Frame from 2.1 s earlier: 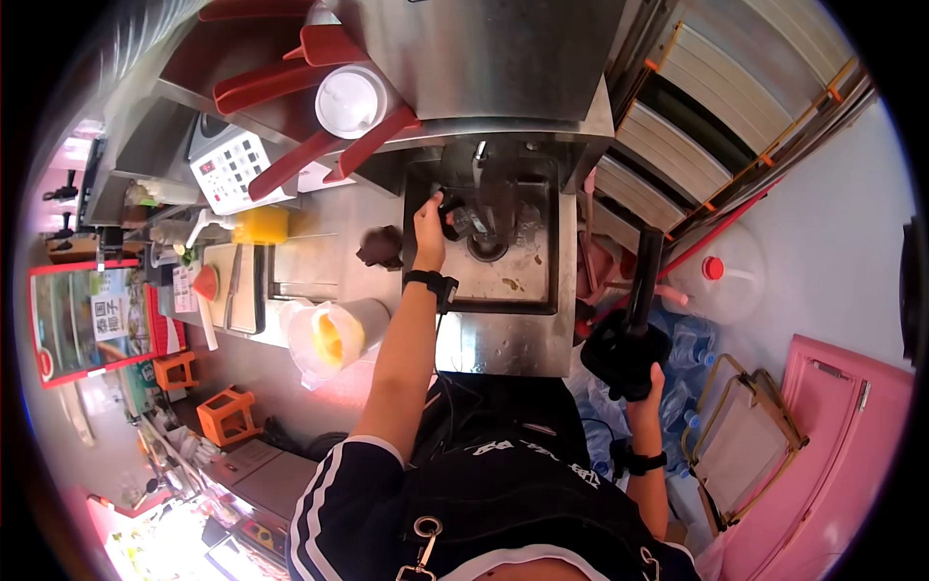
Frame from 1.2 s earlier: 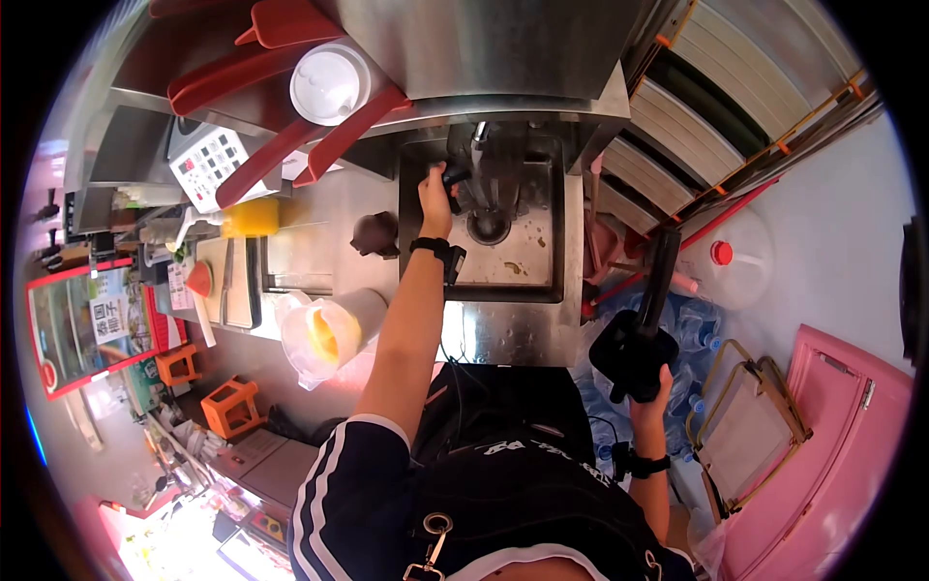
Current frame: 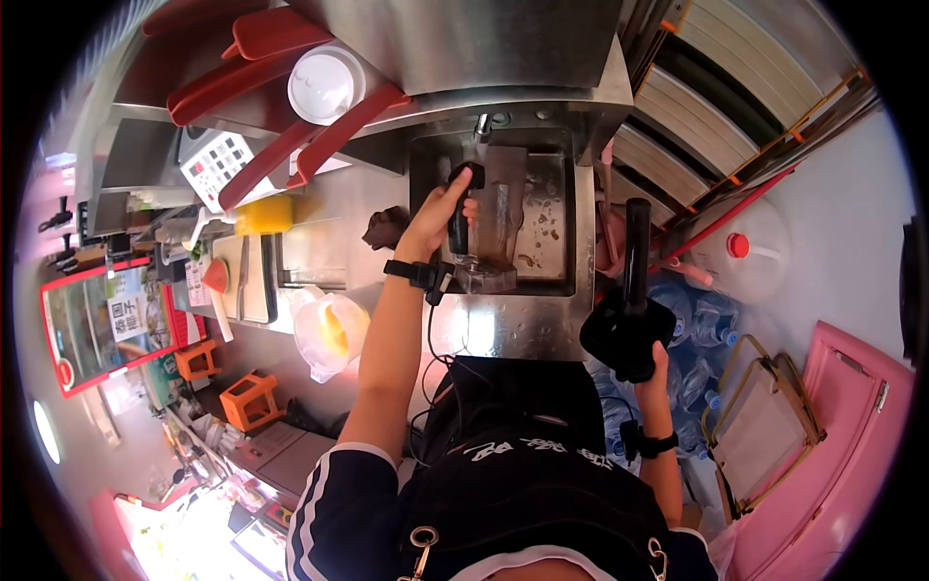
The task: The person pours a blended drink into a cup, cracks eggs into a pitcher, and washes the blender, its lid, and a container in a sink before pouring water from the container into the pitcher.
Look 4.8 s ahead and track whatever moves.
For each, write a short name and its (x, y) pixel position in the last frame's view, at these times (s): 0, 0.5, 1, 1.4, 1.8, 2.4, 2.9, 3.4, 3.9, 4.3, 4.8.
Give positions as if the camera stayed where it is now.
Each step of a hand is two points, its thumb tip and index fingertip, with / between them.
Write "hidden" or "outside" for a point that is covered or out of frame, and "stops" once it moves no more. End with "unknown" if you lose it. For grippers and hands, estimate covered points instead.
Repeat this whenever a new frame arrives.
clear blender jar with black handle: (493, 215) (494, 216) (478, 199) (456, 193) (511, 209) (446, 276) (491, 280) (510, 328) (396, 487) (294, 495) (166, 420)
black blender lid with tamper: (627, 328) (634, 329) (641, 328) (629, 326) (631, 325) (506, 224) (612, 315) (667, 376) (372, 536) (249, 524) (141, 429)
left hand: (463, 165)/(464, 191) (474, 148)/(473, 159) (486, 162)/(487, 188) (492, 218)/(485, 225) (474, 181)/(473, 215) (403, 234)/(424, 250) (455, 194)/(473, 219) (514, 322)/(508, 340) (374, 527)/(377, 517) (282, 518)/(293, 517) (168, 442)/(178, 440)
right hand: (659, 338)/(635, 321) (663, 337)/(637, 321) (668, 336)/(643, 320) (659, 334)/(636, 317) (657, 328)/(639, 310) (532, 196)/(510, 231) (652, 285)/(605, 320) (686, 387)/(697, 346) (400, 554)/(337, 541) (277, 532)/(246, 525) (226, 418)/(219, 413)

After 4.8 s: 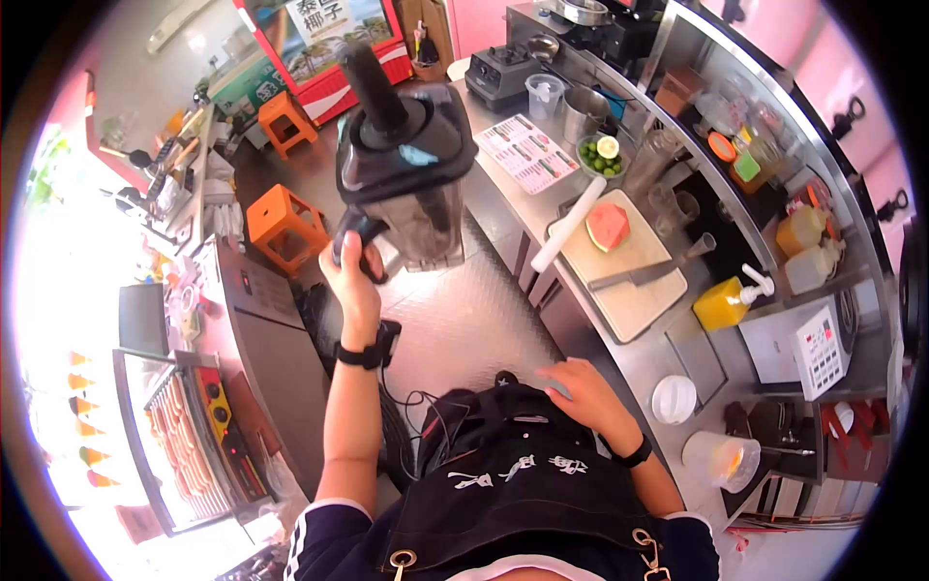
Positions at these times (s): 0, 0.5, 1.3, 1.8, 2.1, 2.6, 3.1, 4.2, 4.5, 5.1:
clear blender jar with black handle: (417, 206) (477, 19) (506, 23) stops
black blender lid with tamper: (404, 134) outside outside stops
clear graduated shaker cup: (643, 173) (643, 173) (643, 173) (643, 173) (643, 173) (643, 173) (643, 173) (661, 166) stops
clear domed shaker lid: (662, 144) (662, 144) (662, 144) (662, 144) (662, 144) (662, 144) (662, 144) (669, 142) (659, 140) (593, 133)
left hand: (349, 225)/(369, 254) (444, 4)/(449, 20) outside/(479, 13) (459, 43)/(457, 47) (444, 206)/(442, 210) (539, 341)/(533, 342) (576, 404)/(567, 401) (677, 183)/(655, 149) (670, 157)/(648, 117) (610, 147)/(587, 125)
right hand: (551, 388)/(544, 367) (534, 298)/(540, 290) (480, 307)/(484, 302) (474, 358)/(478, 355) (457, 444)/(457, 441) (599, 534)/(604, 530) (734, 506)/(736, 499) (711, 542)/(713, 539) (647, 569)/(649, 566) (652, 537)/(650, 534)

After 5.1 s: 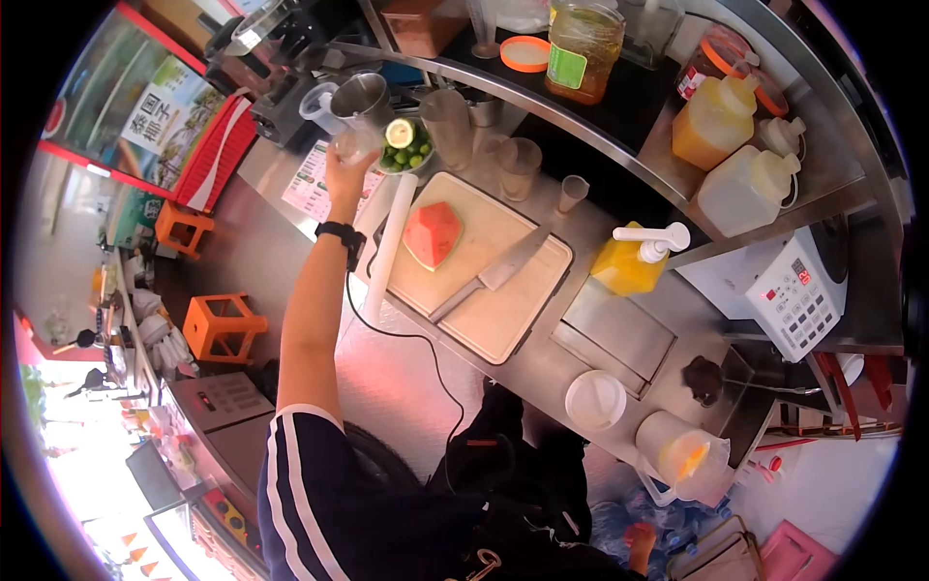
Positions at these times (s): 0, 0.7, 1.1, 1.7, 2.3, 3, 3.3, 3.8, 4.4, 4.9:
clear graduated shaker cup: (449, 129) (447, 128) (426, 112) outside (768, 452) (775, 400) (775, 403) (770, 394) stops
clear domed shaker lid: (353, 144) (362, 193) hidden hidden hidden hidden hidden hidden hidden hidden
left hand: (379, 148)/(346, 137) (442, 135)/(438, 111) (414, 134)/(414, 132) outside (745, 532)/(765, 521) (727, 502)/(744, 481) (761, 424)/(763, 392) (756, 419)/(757, 388) (756, 412)/(761, 383) (735, 468)/(745, 449)
right hand: (637, 525)/(636, 520) (626, 532)/(626, 528) (617, 545)/(616, 539) (674, 530)/(676, 518) (764, 459)/(783, 433) (785, 402)/(794, 377) (788, 407)/(790, 377) (775, 349)/(774, 345) (776, 393)/(789, 374) (777, 395)/(792, 373)

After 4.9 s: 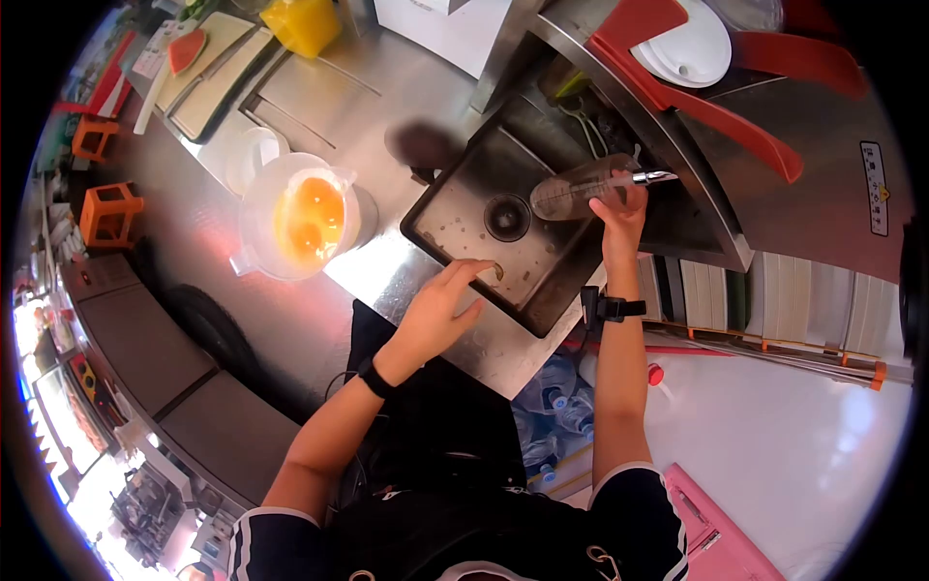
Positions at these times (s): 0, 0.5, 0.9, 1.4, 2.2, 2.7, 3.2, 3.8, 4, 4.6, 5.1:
left hand: (479, 300)/(489, 259) (423, 319)/(430, 304) (429, 325)/(438, 314) (432, 328)/(442, 317) (431, 327)/(443, 316) (437, 322)/(450, 310) (564, 227)/(550, 161) (578, 213)/(573, 162) stops

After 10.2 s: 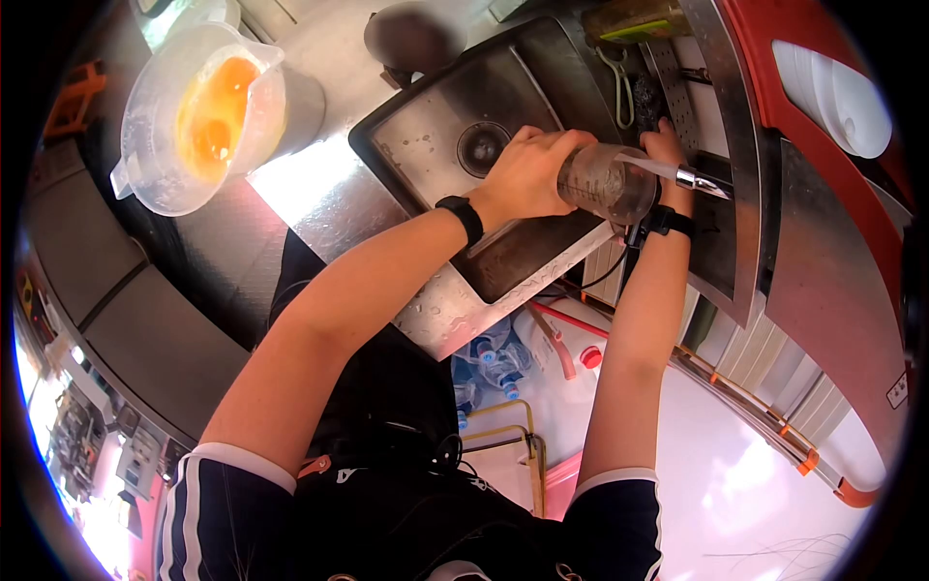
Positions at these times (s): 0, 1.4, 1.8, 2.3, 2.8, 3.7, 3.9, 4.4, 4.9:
clear graduated shaker cup: hidden (601, 179) (602, 182) (603, 182) (603, 182) (550, 324) (436, 329) (239, 219) (238, 196)
right hand: (638, 137)/(655, 120) (649, 132)/(661, 116) (650, 131)/(663, 115) (650, 131)/(664, 114) (657, 132)/(675, 115) (469, 355)/(609, 252) (360, 363)/(479, 239) (232, 283)/(262, 81) (237, 260)/(252, 86)

